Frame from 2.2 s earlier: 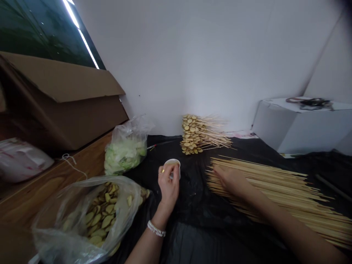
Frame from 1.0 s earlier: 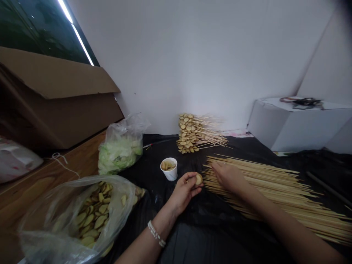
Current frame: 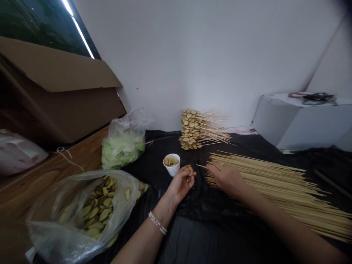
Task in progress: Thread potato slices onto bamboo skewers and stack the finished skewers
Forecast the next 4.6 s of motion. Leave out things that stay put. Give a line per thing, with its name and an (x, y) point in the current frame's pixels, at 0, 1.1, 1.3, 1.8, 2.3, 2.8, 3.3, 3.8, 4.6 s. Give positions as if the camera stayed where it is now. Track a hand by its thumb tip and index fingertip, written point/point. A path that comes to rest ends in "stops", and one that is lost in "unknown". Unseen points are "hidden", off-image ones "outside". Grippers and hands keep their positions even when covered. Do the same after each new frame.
bamboo skewer: (204, 167) (202, 170) (202, 170) (202, 171) (202, 173) (202, 174) (203, 172) (202, 173) (203, 175)
left hand: (192, 172)/(189, 166) (193, 169)/(191, 168) (193, 169)/(192, 168) (195, 169)/(194, 170) (196, 170)/(195, 170) (198, 172)/(198, 173) (193, 168)/(194, 170) (194, 169)/(196, 171) (197, 170)/(198, 173)
right hand: (215, 173)/(207, 168) (213, 176)/(205, 173) (213, 175)/(205, 173) (212, 176)/(206, 175) (209, 176)/(207, 179) (211, 178)/(208, 179) (211, 174)/(209, 177) (213, 176)/(209, 179) (211, 178)/(208, 181)

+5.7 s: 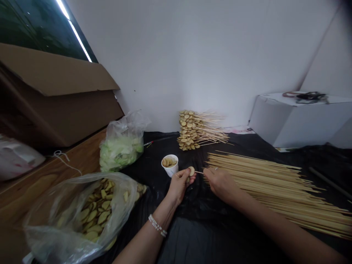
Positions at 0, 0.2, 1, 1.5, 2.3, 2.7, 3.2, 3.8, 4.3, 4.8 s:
bamboo skewer: (201, 173) (201, 175) (201, 172) (202, 171) (202, 172) (202, 176) (201, 175) (201, 175) (206, 170) (208, 170)
round potato slice: (191, 171) (192, 172) (190, 170) (190, 170) (190, 169) (197, 174) (194, 172) (196, 173) (201, 168) (203, 169)
round potato slice: hidden hidden hidden hidden hidden (194, 182) hidden hidden (191, 179) (190, 174)

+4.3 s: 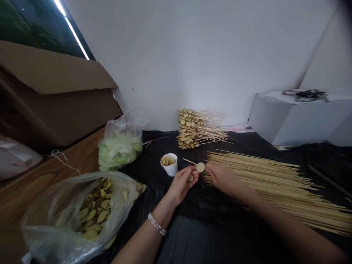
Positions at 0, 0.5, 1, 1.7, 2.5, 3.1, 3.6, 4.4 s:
bamboo skewer: (206, 169) (208, 169) (212, 166) stops
round potato slice: (201, 167) (203, 168) (207, 165) stops
round potato slice: (190, 178) (189, 173) (186, 173) (187, 168) stops
left hand: (193, 168)/(196, 168) (192, 171)/(190, 165) (192, 171)/(189, 165) (188, 168)/(188, 165) (187, 167)/(186, 165) (189, 169)/(188, 167) stops
right hand: (207, 170)/(207, 175) (209, 168)/(208, 174) (215, 166)/(216, 172) (216, 167)/(217, 173) (216, 169)/(218, 175) (216, 166)/(216, 171) (215, 165)/(217, 171) (217, 168)/(214, 171)

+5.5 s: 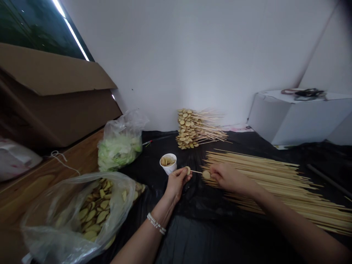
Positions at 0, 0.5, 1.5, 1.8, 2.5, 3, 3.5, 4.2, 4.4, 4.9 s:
bamboo skewer: (211, 175) (210, 179) (208, 172) (207, 174) (206, 173) (206, 175) (203, 174) (207, 168) stops
round potato slice: (206, 175) (205, 178) (203, 171) (202, 172) (201, 172) (201, 173) (199, 173) (202, 166) stops
round potato slice: (188, 170) (188, 171) (185, 167) (186, 168) (186, 168) (187, 168) (192, 170) (195, 162) stops
round potato slice: hidden hidden hidden hidden hidden hidden hidden hidden (164, 161) (160, 155)
left hand: (189, 169)/(190, 169) (190, 169)/(191, 170) (186, 167)/(187, 168) (186, 167)/(188, 168) (187, 167)/(189, 169) (188, 167)/(189, 169) (193, 170)/(194, 173) (173, 160)/(174, 167) (162, 157)/(159, 160) (158, 156)/(157, 155)
right hand: (214, 173)/(215, 179) (213, 178)/(214, 181) (211, 171)/(212, 177) (210, 173)/(213, 181) (209, 173)/(211, 180) (207, 174)/(209, 179) (205, 174)/(206, 180) (207, 168)/(209, 173) stops

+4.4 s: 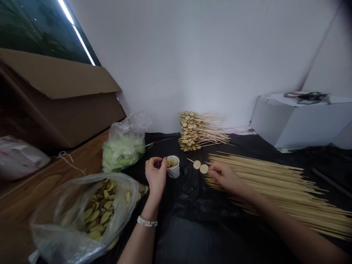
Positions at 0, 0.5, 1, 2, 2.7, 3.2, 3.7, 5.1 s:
bamboo skewer: (209, 172) (208, 172) (213, 168) (216, 173) (218, 173) (217, 173) (216, 174) (212, 177)
round potato slice: (204, 169) (204, 170) (208, 165) (211, 172) (213, 172) (212, 172) (211, 174) (207, 176)
round potato slice: (197, 164) (197, 166) (200, 160) (202, 170) (204, 171) (204, 172) (203, 173) (199, 174)
round potato slice: (167, 163) (163, 157) (197, 175) (189, 171) stops
left hand: (165, 159)/(162, 161) (161, 157)/(160, 157) (198, 174)/(196, 169) (189, 170)/(189, 166) (189, 170)/(190, 169) (190, 171)/(191, 170) (192, 171)/(191, 171) (193, 172)/(193, 173)
right hand: (209, 171)/(211, 175) (209, 172)/(210, 176) (211, 168)/(213, 172) (217, 173)/(218, 178) (219, 173)/(220, 178) (220, 173)/(220, 178) (219, 173)/(219, 179) (214, 177)/(217, 183)

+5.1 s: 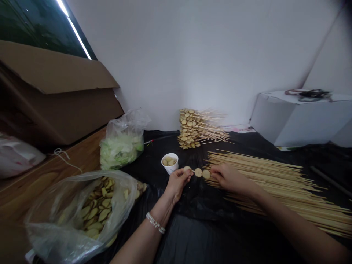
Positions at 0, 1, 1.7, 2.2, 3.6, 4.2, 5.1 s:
bamboo skewer: (211, 175) (210, 167) (221, 143) (207, 112) (204, 112) stops
round potato slice: (206, 174) (202, 166) (214, 140) (200, 111) hidden hidden hidden
round potato slice: (198, 172) (194, 166) (208, 137) (196, 109) hidden hidden hidden
round potato slice: (188, 171) (187, 166) (201, 135) (191, 106) hidden hidden hidden
left hand: (193, 170)/(192, 171) (186, 163)/(188, 166) (195, 171)/(196, 171) (194, 171)/(196, 172) (197, 172)/(197, 171) stops
right hand: (213, 175)/(216, 181) (214, 167)/(214, 170) (224, 145)/(224, 147) (209, 115)/(207, 116) (224, 155)/(221, 156) (230, 160)/(228, 164) (226, 159)/(227, 162)

